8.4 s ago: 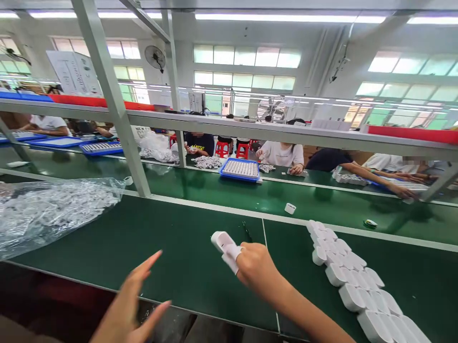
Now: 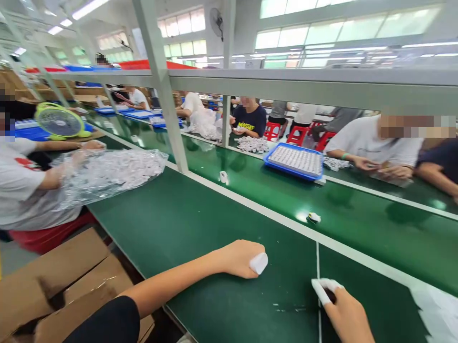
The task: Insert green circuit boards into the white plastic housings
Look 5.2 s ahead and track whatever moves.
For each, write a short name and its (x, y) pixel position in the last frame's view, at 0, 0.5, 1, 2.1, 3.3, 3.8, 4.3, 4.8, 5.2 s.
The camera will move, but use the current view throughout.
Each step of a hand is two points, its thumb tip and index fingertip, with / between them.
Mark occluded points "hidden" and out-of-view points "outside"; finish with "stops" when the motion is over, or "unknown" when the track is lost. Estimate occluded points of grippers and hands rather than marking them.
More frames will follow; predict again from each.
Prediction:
white plastic housing: (258, 263) (256, 262) (252, 240) (307, 251) (301, 245) (305, 236) (293, 228) (290, 232) (294, 242)
green circuit board: (313, 217) (302, 212) hidden (363, 273) (333, 258) (312, 238) (300, 229) (296, 233) (304, 243)
left hand: (255, 273)/(258, 265) (251, 264)/(259, 258) (258, 252)/(255, 231) (295, 267)/(325, 228) (291, 262)/(323, 226) (293, 239)/(323, 222) (297, 233)/(298, 212) (284, 235)/(294, 218) (295, 243)/(301, 223)
right hand: (320, 284)/(314, 284) (301, 213)/(301, 209) unknown

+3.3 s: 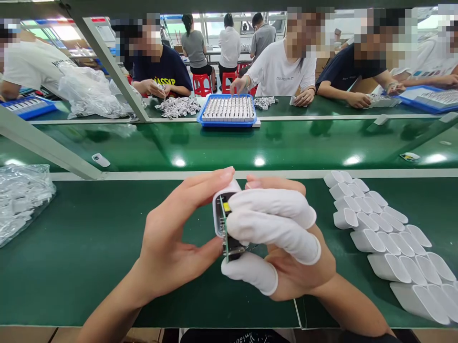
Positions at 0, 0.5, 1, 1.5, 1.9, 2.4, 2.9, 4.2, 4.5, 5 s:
white plastic housing: (226, 207) (230, 194) (213, 189) (205, 197) (218, 206) (228, 205) (233, 209) (239, 228) (240, 223) (236, 212)
green circuit board: (229, 232) (223, 197) (204, 191) (199, 200) (216, 208) (237, 209) (245, 215) (251, 234) (251, 229) (244, 216)
left hand: (227, 227)/(235, 177) (227, 199)/(238, 170) (229, 191)/(218, 168) (220, 198)/(218, 177) (232, 201)/(222, 181) (227, 200)/(239, 191) (228, 206)/(242, 190) (239, 221)/(248, 201) (239, 219)/(247, 198) (238, 210)/(246, 188)
right hand: (222, 250)/(230, 228) (224, 214)/(228, 165) (221, 209)/(227, 179) (226, 208)/(216, 188) (244, 194)/(228, 190) (251, 198)/(237, 203) (259, 205)/(243, 208) (268, 211)/(261, 226) (266, 215)/(249, 220) (251, 203)/(251, 217)

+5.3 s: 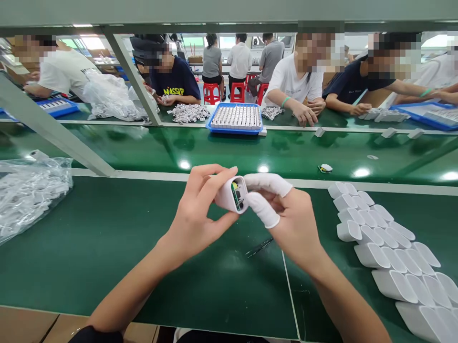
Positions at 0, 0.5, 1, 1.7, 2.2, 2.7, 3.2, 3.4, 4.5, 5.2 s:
white plastic housing: (232, 193) (237, 204) (239, 166) (179, 166) stops
green circuit board: (238, 194) (245, 174) (248, 165) (230, 168) (230, 168) (230, 168) hidden hidden hidden hidden
white plastic housing: (349, 231) (349, 231) (349, 231) (346, 237) (192, 180) hidden (37, 178) (91, 177) hidden (218, 249)
green circuit board: (325, 169) (325, 169) (325, 169) (325, 169) (278, 177) (266, 179) (250, 203) (245, 196) (232, 290) (220, 258)
left hand: (233, 200)/(240, 172) (244, 211)/(235, 179) (203, 197)/(207, 178) (199, 202)/(201, 179) (201, 187)/(209, 172) (141, 191)/(29, 122) (151, 179)/(114, 150) (173, 196)/(168, 145) (243, 258)/(242, 219) (245, 245)/(239, 209)
right hand: (244, 197)/(241, 191) (244, 195)/(233, 190) (250, 165)/(253, 162) (356, 238)/(351, 240) (269, 166)/(265, 163) (265, 179)/(264, 174) (261, 207)/(252, 199) (252, 200)/(250, 194) (241, 313)/(234, 291) (226, 265)/(226, 250)

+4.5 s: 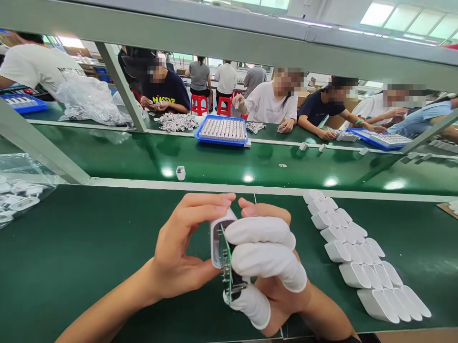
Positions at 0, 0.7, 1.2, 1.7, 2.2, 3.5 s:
white plastic housing: (223, 238) (219, 234) (205, 207) (206, 202) (206, 194) (152, 213)
green circuit board: hidden hidden (211, 208) (218, 205) (217, 200) hidden
left hand: (234, 250)/(234, 213) (234, 242)/(231, 207) (228, 214)/(226, 196) (213, 206)/(228, 192) (221, 207)/(226, 192) (230, 204)/(231, 190)
right hand: (235, 284)/(229, 268) (220, 256)/(221, 240) (213, 215)/(219, 182) (234, 202)/(225, 204) (225, 207)/(222, 196) (231, 208)/(228, 202)

